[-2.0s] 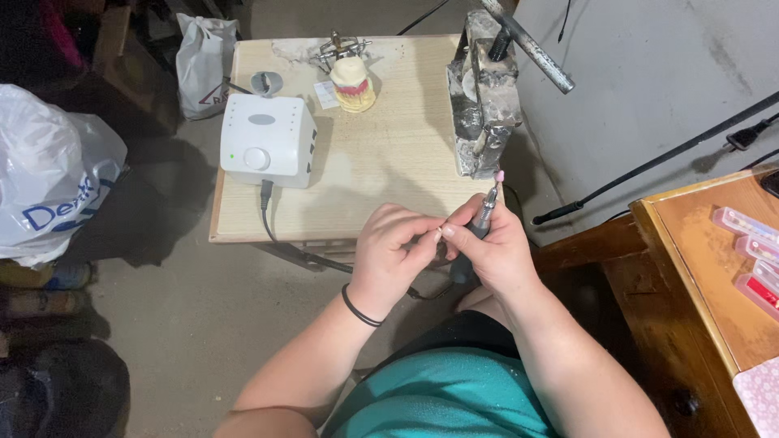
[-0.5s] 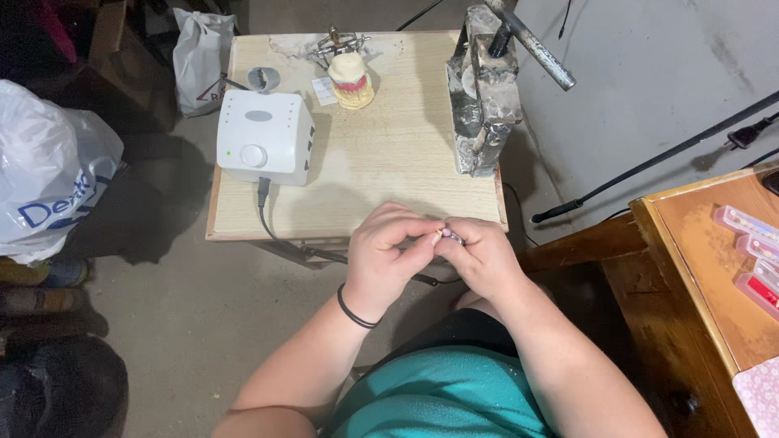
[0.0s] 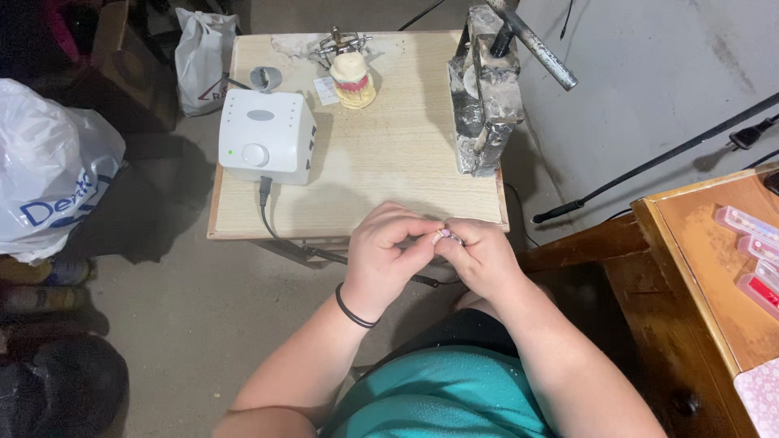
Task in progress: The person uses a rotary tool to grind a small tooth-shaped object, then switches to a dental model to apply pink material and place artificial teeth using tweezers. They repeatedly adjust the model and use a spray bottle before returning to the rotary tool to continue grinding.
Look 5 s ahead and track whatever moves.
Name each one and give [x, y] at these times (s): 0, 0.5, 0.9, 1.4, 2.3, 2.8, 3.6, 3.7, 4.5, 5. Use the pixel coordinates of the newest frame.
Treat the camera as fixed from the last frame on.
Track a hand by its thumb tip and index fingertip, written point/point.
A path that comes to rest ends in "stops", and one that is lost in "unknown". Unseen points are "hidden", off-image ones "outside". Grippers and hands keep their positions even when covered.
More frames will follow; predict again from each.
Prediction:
rotary handpiece with pink bur: [460, 241] [461, 242] [462, 243] [458, 238] [460, 241] [474, 234] [478, 258] [478, 258] [481, 255] [475, 251]
small artificial tooth: [439, 232] [441, 232] [440, 233] [444, 231] [442, 233] [438, 233] [448, 232] [447, 233] [446, 247] [445, 250]
left hand: [436, 232]/[440, 228] [434, 231]/[438, 227] [435, 232]/[439, 226] [444, 232]/[447, 224] [439, 232]/[440, 227] [432, 231]/[439, 230] [446, 238]/[451, 232] [445, 237]/[450, 231] [446, 242]/[440, 247] [449, 249]/[440, 251]
right hand: [435, 239]/[448, 249] [435, 238]/[447, 251] [436, 237]/[449, 252] [440, 235]/[439, 249] [438, 237]/[444, 249] [430, 243]/[445, 240] [447, 239]/[449, 242] [448, 238]/[450, 241] [449, 252]/[451, 247] [444, 249]/[451, 253]

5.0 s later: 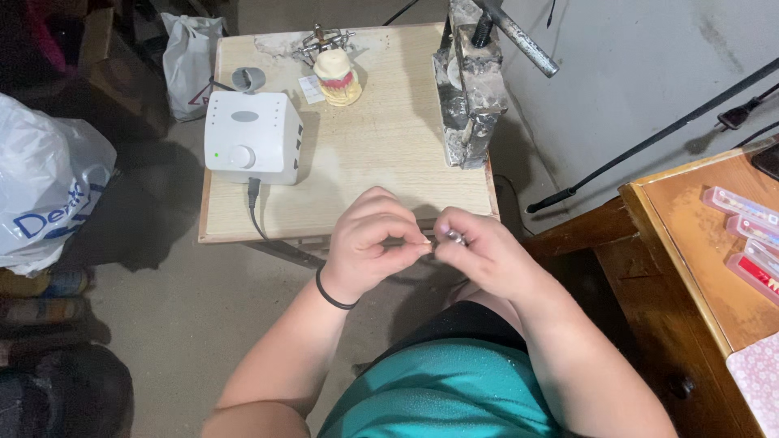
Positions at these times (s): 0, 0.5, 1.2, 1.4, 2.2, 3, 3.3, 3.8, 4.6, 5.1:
rotary handpiece with pink bur: [461, 242] [453, 246] [453, 245] [455, 245] [450, 250] [450, 250] [470, 239] [463, 234] [462, 218] [467, 221]
left hand: [432, 241]/[423, 244] [440, 252]/[430, 249] [438, 248]/[430, 250] [438, 248]/[429, 249] [438, 258]/[428, 255] [435, 253]/[426, 253] [430, 238]/[422, 243] [428, 241]/[423, 242] [302, 183]/[305, 183] [282, 186]/[290, 188]
right hand: [430, 241]/[438, 245] [428, 258]/[447, 255] [432, 265]/[447, 250] [432, 266]/[451, 251] [428, 266]/[439, 259] [428, 264]/[445, 256] [438, 238]/[442, 245] [435, 240]/[431, 236] [438, 222]/[455, 219] [435, 233]/[443, 214]

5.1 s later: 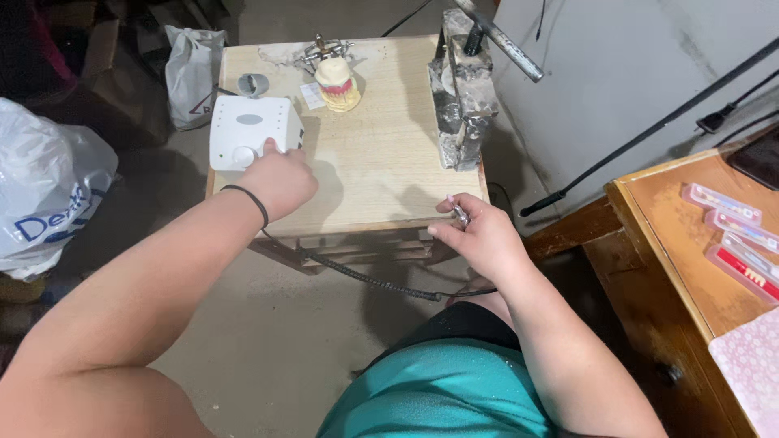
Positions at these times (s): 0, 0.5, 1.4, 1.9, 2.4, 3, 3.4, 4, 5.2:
rotary handpiece with pink bur: [461, 217] [488, 208] [368, 167] [389, 172] [389, 172] [389, 172] hidden hidden hidden
left hand: [285, 187]/[292, 189] [431, 278]/[423, 276] [372, 200]/[369, 196] [714, 343]/[717, 336] outside outside outside outside outside
right hand: [432, 230]/[439, 212] [440, 214]/[454, 202] [526, 238]/[536, 213] outside outside outside outside outside outside

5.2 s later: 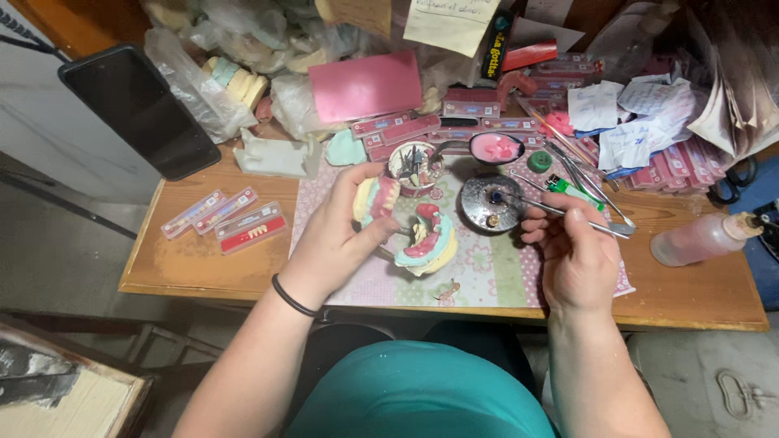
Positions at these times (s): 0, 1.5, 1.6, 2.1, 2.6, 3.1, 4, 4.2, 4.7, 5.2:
thin metal wax spatula: [570, 218] [562, 192] [560, 196] [556, 200] [491, 239] [487, 235] [566, 170] [561, 169] [560, 170] [562, 189]
left hand: [401, 221]/[378, 163] [386, 212]/[361, 161] [385, 212]/[360, 162] [387, 213]/[365, 162] [384, 220]/[369, 169] stops
right hand: [573, 210]/[547, 196] [586, 199]/[561, 191] [585, 204]/[562, 196] [583, 210]/[559, 200] [521, 258]/[508, 249] [516, 253]/[504, 246] [581, 172]/[566, 169] [573, 174]/[560, 170] [578, 172]/[561, 168] [584, 194]/[570, 191]

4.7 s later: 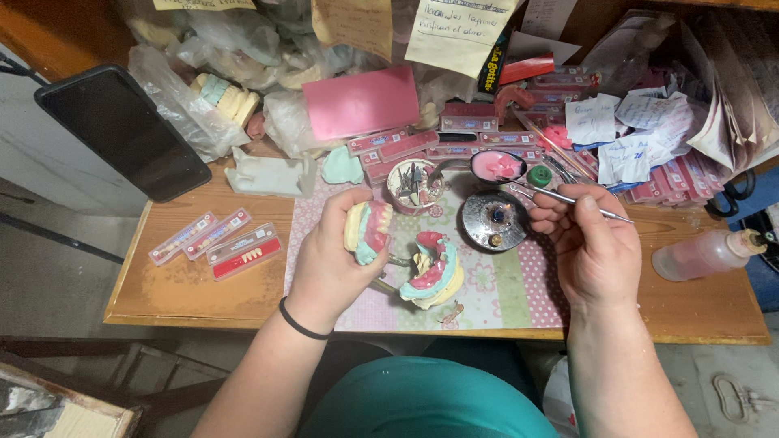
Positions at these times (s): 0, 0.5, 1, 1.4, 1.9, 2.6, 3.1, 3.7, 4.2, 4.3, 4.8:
hinged dental model with blue and yellow casts: [403, 253] [402, 252] [404, 253] [403, 253] [400, 255] [392, 260] [381, 253] [370, 246] stops
thin metal wax spatula: [570, 202] [569, 218] [504, 272] [502, 266] [577, 234] [550, 271] stops
left hand: [384, 248]/[366, 197] [385, 247]/[366, 197] [386, 244]/[366, 192] [383, 245]/[366, 190] [381, 249]/[364, 197] [374, 239]/[369, 190] [371, 222]/[357, 174] [340, 219]/[315, 154] [317, 249]/[316, 243] [318, 253]/[315, 249] [364, 270]/[368, 275]
right hand: [582, 196]/[564, 190] [587, 215]/[572, 212] [529, 279]/[515, 268] [525, 273]/[512, 263] [620, 282]/[580, 228] [540, 269]/[534, 264] [400, 330]/[411, 240] [386, 332]/[405, 235] stops

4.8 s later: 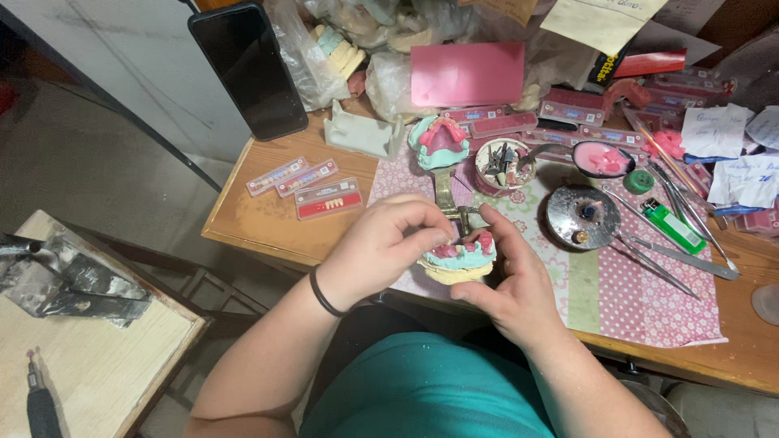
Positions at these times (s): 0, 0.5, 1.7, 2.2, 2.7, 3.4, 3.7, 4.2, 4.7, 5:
left hand: [448, 230]/[450, 237] [455, 236]/[450, 242] [452, 257]/[455, 243] [451, 254]/[454, 247] [447, 254]/[453, 248] [451, 253]/[454, 249] [454, 252]/[447, 253] [443, 248]/[452, 244] [451, 257]/[452, 247] [451, 255]/[449, 248]

